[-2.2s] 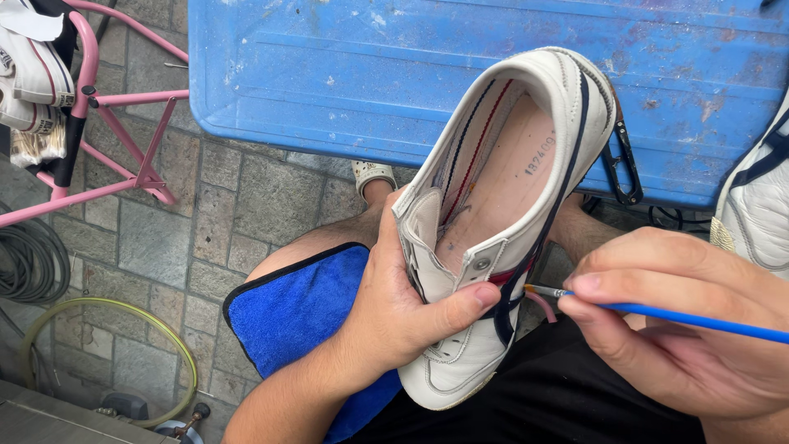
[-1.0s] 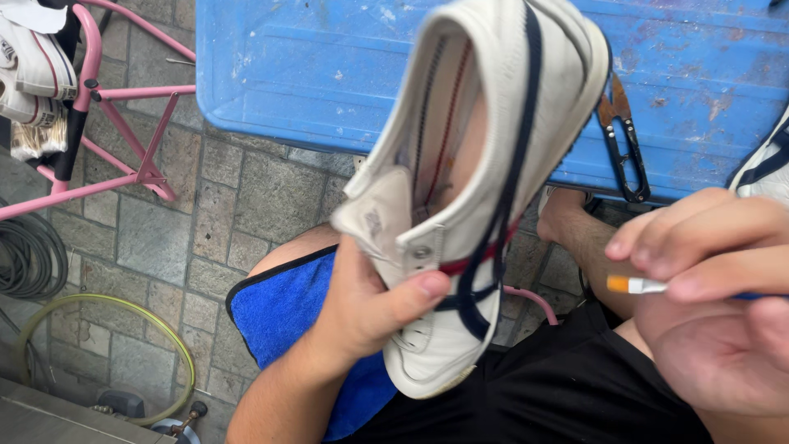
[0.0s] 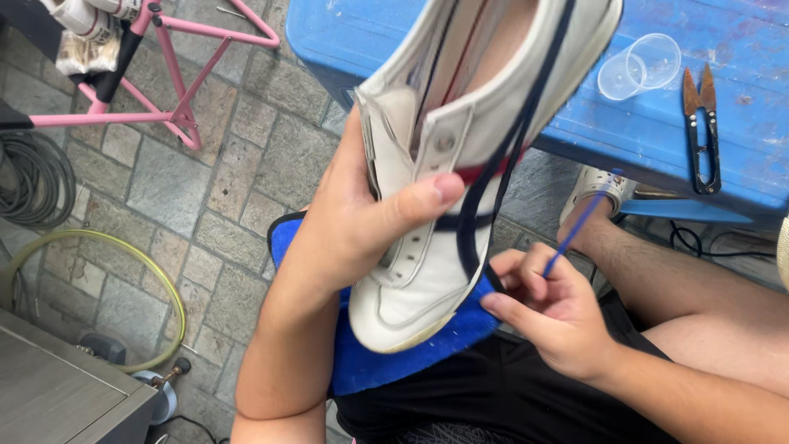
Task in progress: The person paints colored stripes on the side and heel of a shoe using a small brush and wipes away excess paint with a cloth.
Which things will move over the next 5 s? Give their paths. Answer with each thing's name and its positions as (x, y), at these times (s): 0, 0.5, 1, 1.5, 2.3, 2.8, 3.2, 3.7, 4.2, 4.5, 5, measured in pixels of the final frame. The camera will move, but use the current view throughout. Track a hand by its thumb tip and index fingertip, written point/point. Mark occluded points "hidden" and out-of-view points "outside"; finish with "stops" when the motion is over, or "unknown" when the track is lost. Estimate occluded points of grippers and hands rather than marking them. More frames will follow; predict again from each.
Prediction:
white sneaker with navy and red stripes: (469, 148) (490, 227) (490, 238) (490, 229) (505, 238) (495, 226) (505, 222) (503, 220) (498, 208) (502, 210) (488, 194)
small blue-handled paintbrush: (567, 241) (646, 347) (574, 383) (714, 309) (549, 374) (612, 348) (655, 335) (679, 302) (665, 341) (629, 295) (630, 219)
blue and gray microfiber cloth: (394, 339) (563, 222) (542, 241) (570, 244) (568, 231) (575, 217) (584, 217) (592, 215) (578, 210) (577, 223) (547, 259)
left hand: (448, 192)/(417, 97) (492, 263)/(456, 166) (477, 252)/(458, 175) (470, 241)/(465, 169) (486, 253)/(473, 186) (476, 239)/(466, 167) (483, 247)/(471, 162) (485, 239)/(470, 168) (482, 235)/(456, 160) (485, 243)/(460, 165) (449, 246)/(459, 170)
right hand: (499, 305)/(538, 294) (528, 281)/(586, 311) (524, 282)/(568, 325) (588, 286)/(651, 307) (539, 315)/(566, 316) (549, 280)/(594, 307) (558, 269)/(605, 296) (567, 267)/(625, 301) (566, 271)/(626, 309) (552, 280)/(599, 307) (570, 260)/(596, 263)

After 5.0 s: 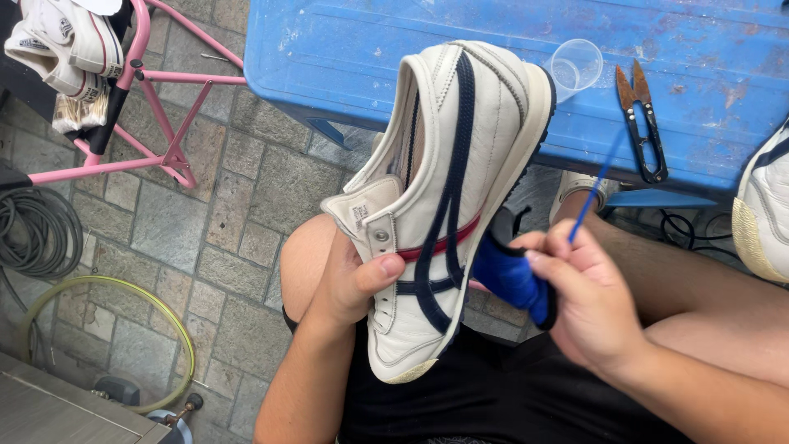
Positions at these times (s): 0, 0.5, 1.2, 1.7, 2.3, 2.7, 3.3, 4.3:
white sneaker with navy and red stripes: (438, 207) (335, 165) (460, 224) (497, 318) (544, 260) (529, 247) (459, 254) (460, 285)
small blue-handled paintbrush: (582, 216) (500, 322) outside (719, 221) (761, 265) (747, 245) (783, 260) (676, 130)
blue and gray microfiber cloth: (512, 261) (446, 343) (366, 443) outside stops
left hand: (398, 261)/(414, 187) (281, 214)/(386, 179) (417, 265)/(449, 182) (439, 326)/(505, 257) (374, 253)/(418, 199) (378, 219)/(414, 202) (341, 244)/(361, 194) (361, 238)/(407, 225)

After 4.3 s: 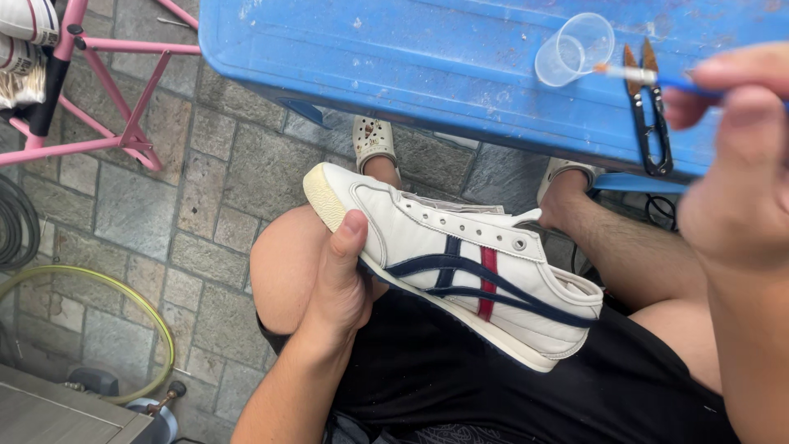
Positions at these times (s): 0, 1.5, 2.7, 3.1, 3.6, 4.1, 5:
small blue-handled paintbrush: (709, 89) (617, 344) (619, 345) (615, 350) (618, 342) (616, 316) (616, 317)
right hand: (724, 132)/(698, 120) (561, 325)/(551, 308) (554, 328)/(547, 304) (552, 326)/(545, 301) (555, 323)/(550, 300) (565, 310)/(555, 281) (558, 313)/(549, 285)

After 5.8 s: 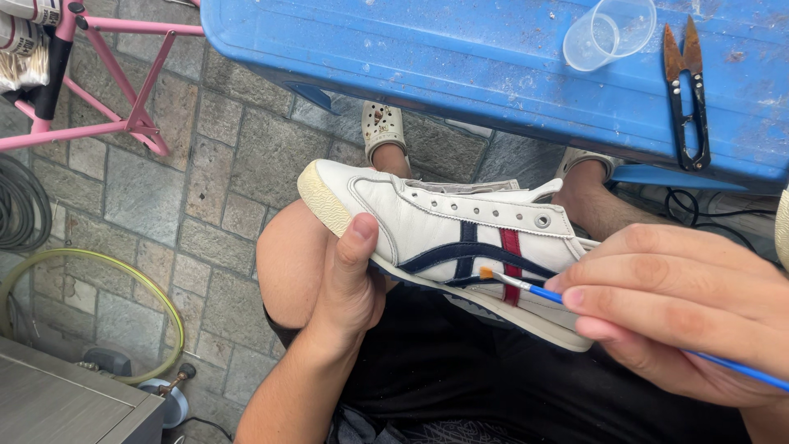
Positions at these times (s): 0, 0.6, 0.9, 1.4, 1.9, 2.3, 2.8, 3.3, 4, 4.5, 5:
white sneaker with navy and red stripes: (454, 250) (453, 250) (452, 250) (453, 249) (449, 246) (449, 251) (444, 250) (444, 248) (445, 167) (428, 227) (432, 223)
small blue-handled paintbrush: (641, 331) (647, 308) (643, 319) (639, 347) (649, 352) (649, 310) (651, 328) (645, 337) (400, 440) (513, 428) (567, 321)
blue and gray microfiber cloth: (357, 433) (357, 433) (357, 433) (357, 433) (357, 433) (357, 433) (357, 433) (357, 433) (365, 437) (417, 440) (505, 331)
left hand: (361, 222)/(402, 192) (358, 224)/(403, 195) (359, 225)/(400, 191) (360, 229)/(397, 192) (360, 223)/(400, 189) (358, 230)/(371, 172) (351, 230)/(367, 174) (352, 231)/(367, 173) (352, 186)/(352, 126) (364, 232)/(346, 156) (374, 265)/(334, 166)
right hand: (565, 320)/(563, 287) (588, 300)/(587, 271) (583, 303)/(584, 273) (568, 315)/(573, 283) (565, 319)/(572, 286) (582, 306)/(580, 271) (581, 316)/(579, 283) (581, 324)/(579, 289) outside/(384, 421) (486, 441)/(481, 430) (515, 293)/(542, 276)

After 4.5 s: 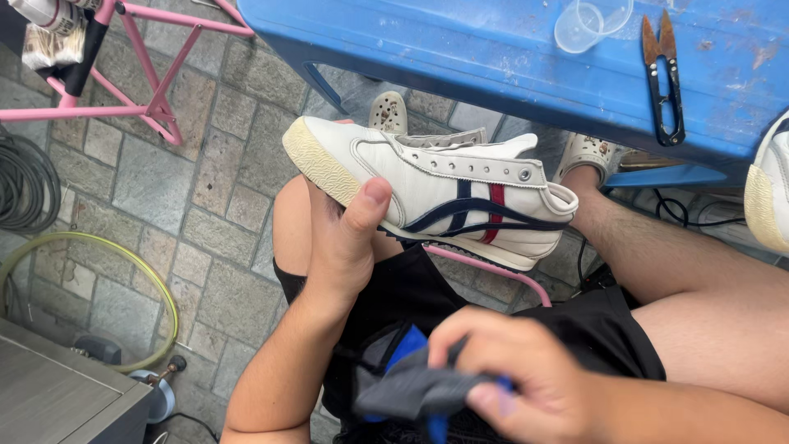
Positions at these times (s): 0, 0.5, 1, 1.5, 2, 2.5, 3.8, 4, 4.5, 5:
white sneaker with navy and red stripes: (434, 195) (438, 191) (435, 198) (434, 206) (435, 205) (438, 199) (447, 171) (466, 178) (525, 164) (623, 166)
small blue-handled paintbrush: (503, 386) (558, 282) (517, 277) (515, 291) (537, 276) (507, 354) (394, 443) (378, 387) (542, 328) (561, 289)
blue and gray microfiber cloth: (413, 380) (500, 269) (484, 268) (479, 281) (495, 275) (493, 293) (372, 397) (361, 406) (396, 410) (396, 410)
left hand: (377, 186)/(363, 130) (384, 217)/(351, 139) (422, 240)/(360, 161) (413, 239)/(360, 157) (409, 242)/(358, 158) (360, 218)/(341, 146) (288, 167)/(350, 137) (309, 176)/(375, 148) (306, 215)/(387, 166) (352, 270)/(435, 215)
right hand: (477, 395)/(473, 389) (511, 258)/(537, 240) (490, 249)/(501, 225) (493, 281)/(492, 254) (504, 255)/(513, 234) (471, 326)/(473, 303) outside (398, 419)/(385, 392) (464, 339)/(505, 323) (613, 250)/(713, 169)

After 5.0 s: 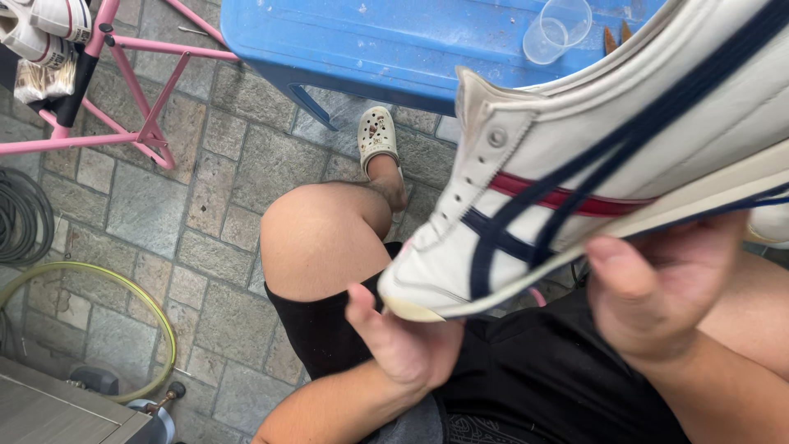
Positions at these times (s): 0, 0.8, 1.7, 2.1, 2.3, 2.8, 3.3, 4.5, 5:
white sneaker with navy and red stripes: (604, 160) (507, 285) (459, 237) (448, 234) (445, 233) (444, 234) (447, 238) stops
small blue-handled paintbrush: (555, 282) (582, 211) (717, 37) (724, 37) (692, 41) (600, 276) (590, 273) (604, 263) (563, 323)
left hand: (351, 278)/(429, 219) (484, 308)/(499, 281) (444, 275)/(439, 240) (434, 278)/(435, 244) (425, 274)/(425, 241) (435, 286)/(442, 264) (443, 290)/(453, 272) (452, 292)/(458, 268) (452, 285)/(457, 259)
right hand: (601, 241)/(689, 158) (535, 308)/(580, 251) (698, 105)/(686, 104) (686, 126)/(680, 113) (697, 163)/(700, 143) (592, 280)/(598, 257) (579, 278)/(584, 256) (595, 277)/(618, 227) (559, 326)/(582, 313)

